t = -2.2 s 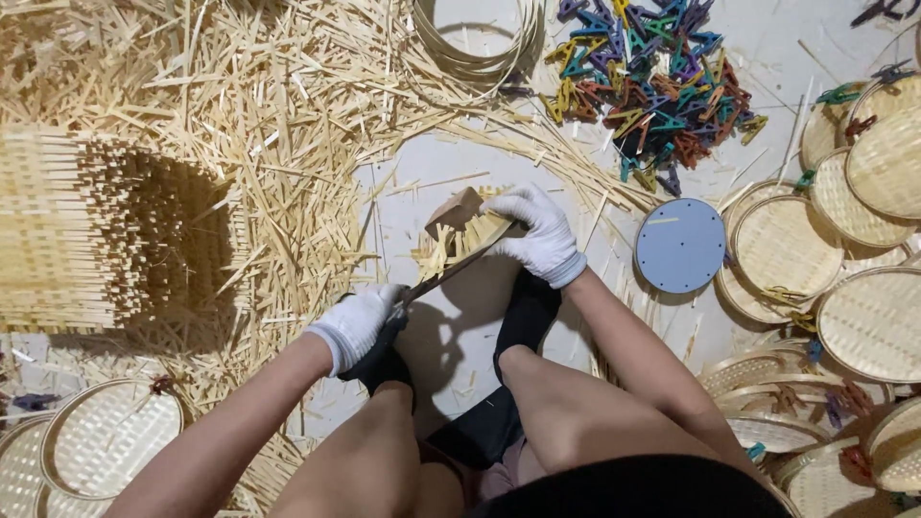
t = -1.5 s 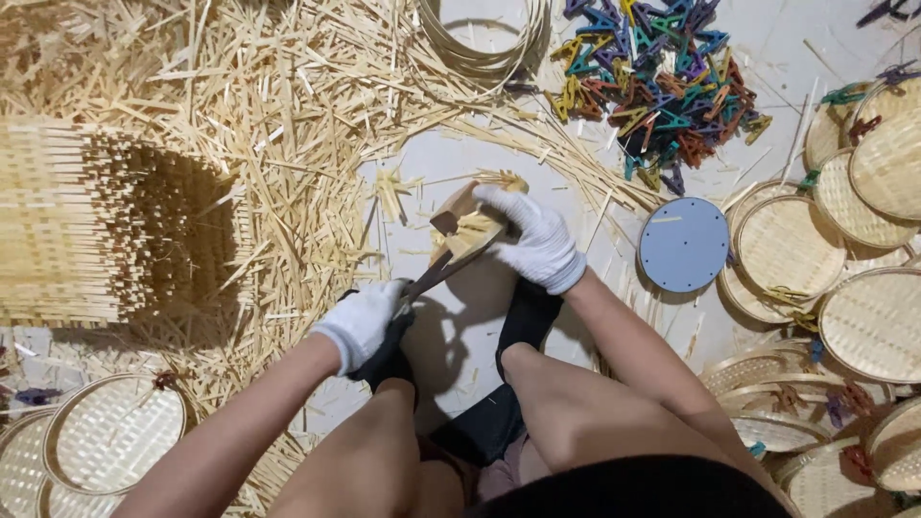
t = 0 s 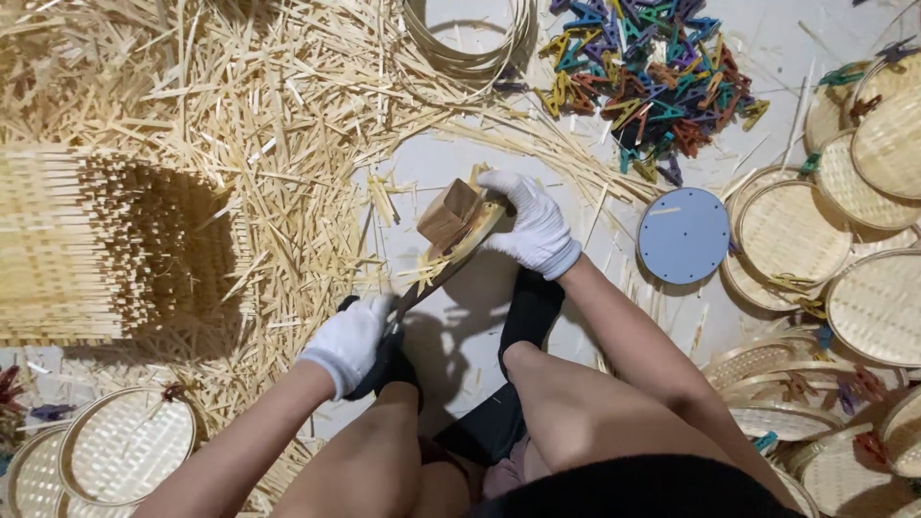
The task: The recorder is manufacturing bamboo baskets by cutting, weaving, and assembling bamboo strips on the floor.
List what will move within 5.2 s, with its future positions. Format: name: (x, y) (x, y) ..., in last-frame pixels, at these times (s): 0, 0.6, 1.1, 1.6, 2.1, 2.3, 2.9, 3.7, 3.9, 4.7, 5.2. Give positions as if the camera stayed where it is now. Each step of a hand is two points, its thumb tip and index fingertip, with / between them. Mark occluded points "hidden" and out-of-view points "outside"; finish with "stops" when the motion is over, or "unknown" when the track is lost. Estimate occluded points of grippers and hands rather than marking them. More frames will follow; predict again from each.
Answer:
large black-handled scissors: (399, 308) (393, 306) (389, 314) (384, 322) (392, 316) (387, 316) (389, 318) (403, 314) (396, 323) (385, 321) (379, 307)
left hand: (380, 333)/(380, 309) (362, 336)/(364, 310) (365, 342)/(363, 316) (378, 340)/(368, 325) (397, 329)/(380, 318) (382, 333)/(377, 309) (383, 340)/(377, 317) (393, 338)/(394, 313) (394, 341)/(384, 330) (376, 344)/(373, 329) (381, 333)/(369, 317)
right hand: (480, 245)/(481, 182) (470, 256)/(470, 203) (467, 251)/(474, 185) (476, 252)/(473, 182) (480, 244)/(486, 182) (479, 243)/(482, 181) (485, 242)/(487, 200) (485, 250)/(489, 212) (487, 251)/(493, 213) (476, 252)/(483, 208) (475, 252)/(482, 206)

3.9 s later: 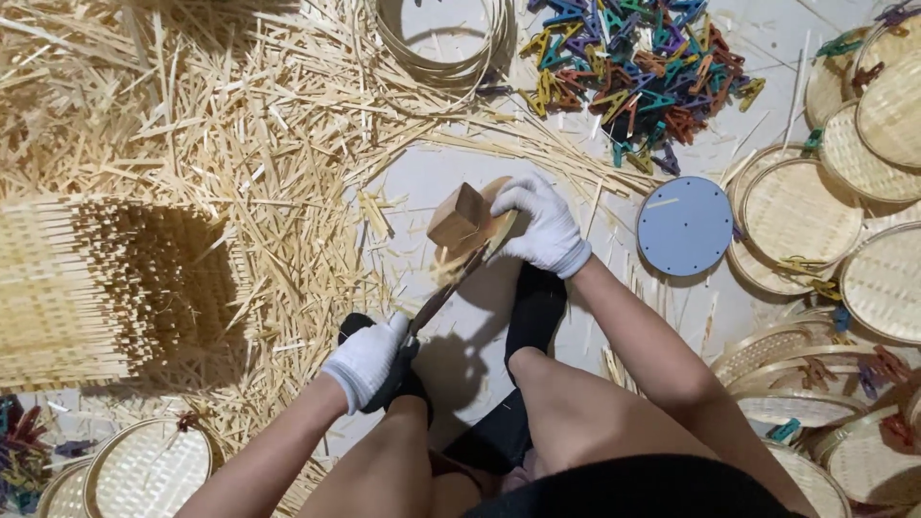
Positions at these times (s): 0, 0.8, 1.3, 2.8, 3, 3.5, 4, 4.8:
large black-handled scissors: (412, 328) (402, 327) (393, 314) (289, 297) (302, 300) (291, 266) (281, 260) (290, 280)
round wooden mold with block handle: (463, 223) (456, 225) (456, 225) (497, 204) (491, 210) (510, 204) (551, 181) (434, 228)
left hand: (410, 347)/(399, 336) (392, 351)/(388, 337) (396, 340)/(384, 325) (301, 336)/(295, 330) (328, 319)/(309, 314) (313, 287)/(291, 283) (336, 273)/(308, 277) (363, 211)/(370, 206)
right hand: (495, 253)/(498, 214) (484, 254)/(487, 210) (482, 255)/(486, 208) (544, 208)/(534, 175) (547, 218)/(531, 178) (567, 212)/(554, 176) (609, 193)/(600, 177) (484, 231)/(470, 200)

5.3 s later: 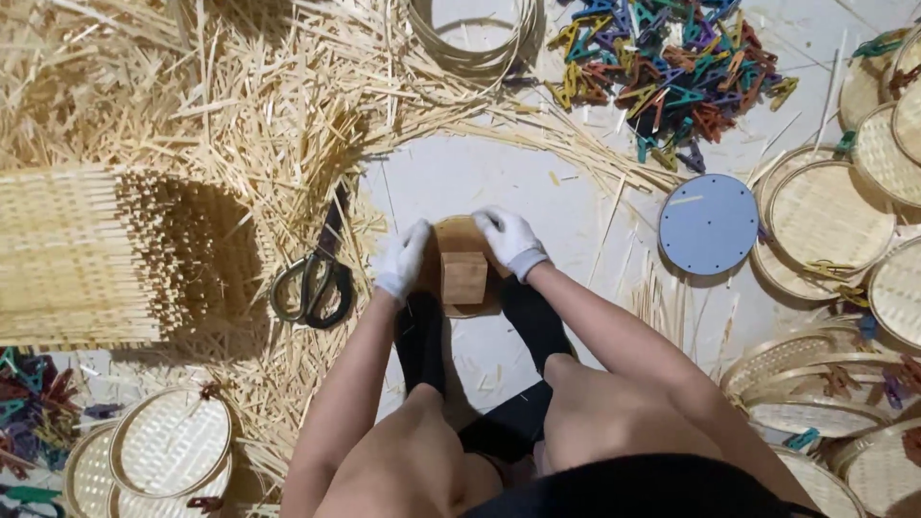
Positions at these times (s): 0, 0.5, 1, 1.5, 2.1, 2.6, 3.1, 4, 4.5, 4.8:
round wooden mold with block handle: (462, 265) (461, 270) (456, 272) (461, 261) (312, 168) (299, 180) stops
small round woven bamboo tray: hidden hidden hidden hidden (461, 266) (463, 266) (465, 261) (461, 238) (463, 273) (460, 266)
left hand: (423, 227)/(429, 234) (429, 231)/(434, 236) (423, 230)/(431, 232) (470, 297)/(495, 255) (350, 194)/(314, 142) (443, 221)/(434, 220) (439, 215)/(433, 212) (415, 222)/(411, 215) (426, 237)/(421, 235) (423, 230)/(419, 222)
right hand: (476, 221)/(476, 217) (473, 221)/(475, 228) (476, 221)/(472, 224) (479, 220)/(478, 217) (484, 220)/(482, 219) (463, 217)/(461, 214) (473, 212)/(477, 204) (498, 216)/(501, 216) (453, 219)/(454, 214) (472, 215)/(473, 211)

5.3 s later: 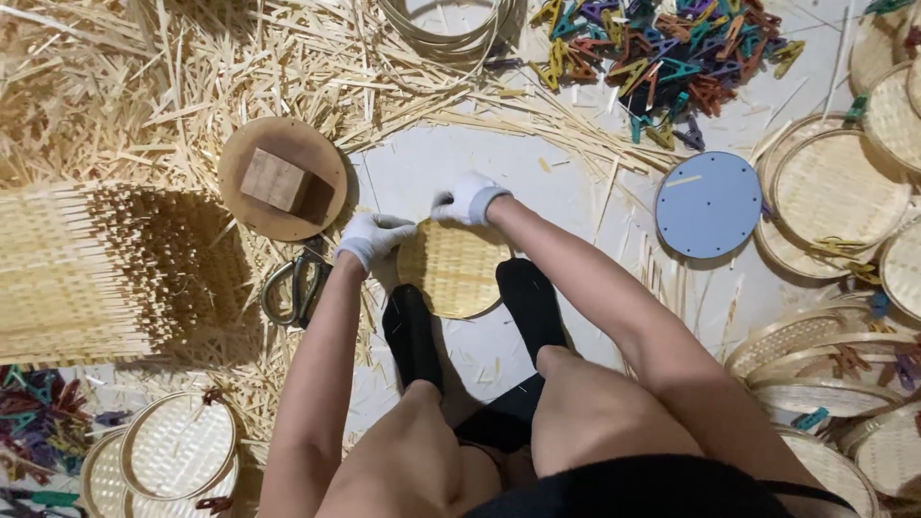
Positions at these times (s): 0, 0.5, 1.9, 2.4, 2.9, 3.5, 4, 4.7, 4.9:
small round woven bamboo tray: (453, 265) (450, 253) (478, 242) (479, 241) (479, 241) (468, 270) stops
thin bamboo rim strip: hidden hidden hidden hidden (666, 215) (494, 200) (484, 199) (467, 220) (466, 216)
left hand: (414, 231)/(411, 229) (406, 228)/(403, 221) (427, 231)/(415, 219) (398, 220)/(395, 221) (396, 215)/(389, 206) (417, 253)/(413, 244) (416, 254)/(413, 243) (420, 236)/(423, 226) (419, 237)/(422, 225)
right hand: (435, 213)/(437, 208) (490, 223)/(494, 215) (652, 355)/(683, 352) (673, 348)/(688, 331) (675, 265)/(673, 239) (504, 211)/(496, 203) (490, 206)/(482, 202) (473, 228)/(480, 219) (471, 224)/(472, 216)

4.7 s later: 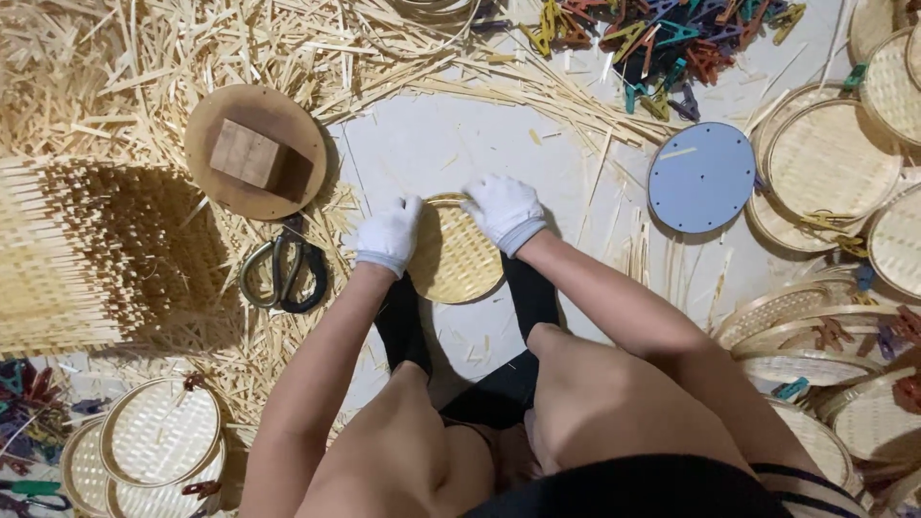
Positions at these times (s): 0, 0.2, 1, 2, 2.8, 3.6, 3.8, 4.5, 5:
small round woven bamboo tray: (455, 249) (455, 249) (464, 252) (452, 254) (466, 225) (458, 240) (459, 242) (464, 233) (455, 236)
thin bamboo rim strip: (458, 199) (456, 195) (516, 215) (519, 224) (470, 148) (463, 185) (458, 189) (459, 174) (456, 181)
reddish-brown plastic clip: hidden hidden hidden (443, 224) (393, 300) stops
left hand: (408, 216)/(412, 205) (407, 216)/(411, 204) (439, 203)/(429, 208) (431, 203)/(422, 207) (407, 218)/(405, 220) (413, 252)/(405, 248) (415, 254)/(403, 248) (421, 212)/(419, 197) (406, 240)/(398, 213)
right hand: (463, 208)/(471, 198) (461, 203)/(463, 195) (550, 126)/(561, 132) (446, 204)/(451, 189) (426, 192)/(429, 192) (471, 194)/(463, 176) (467, 198)/(464, 186) (446, 182)/(455, 164) (475, 192)/(476, 178)

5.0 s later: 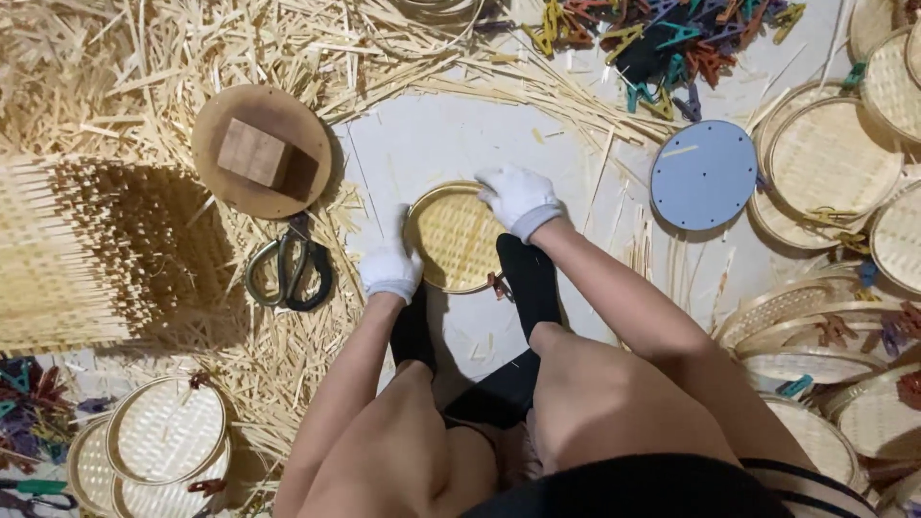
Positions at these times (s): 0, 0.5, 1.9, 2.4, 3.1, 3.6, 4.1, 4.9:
small round woven bamboo tray: (459, 237) (461, 239) (463, 241) (461, 256) stops
thin bamboo rim strip: (460, 184) hidden (450, 189) (439, 210) (439, 207) (438, 208) (437, 208) hidden
reddish-brown plastic clip: (498, 286) (498, 286) hidden hidden hidden hidden hidden (452, 206)
left hand: (411, 242)/(403, 215) (443, 194)/(444, 186) (422, 212)/(426, 194) (415, 238)/(410, 230) (425, 211)/(409, 228) (428, 213)/(411, 224) (414, 226)/(411, 228) (413, 228)/(412, 227)
right hand: (479, 194)/(480, 181) (478, 194)/(481, 187) (471, 192)/(466, 184) (456, 201)/(458, 199) (455, 208)/(454, 203) (452, 206)/(453, 206) (458, 200)/(460, 204) (456, 215)/(453, 204)

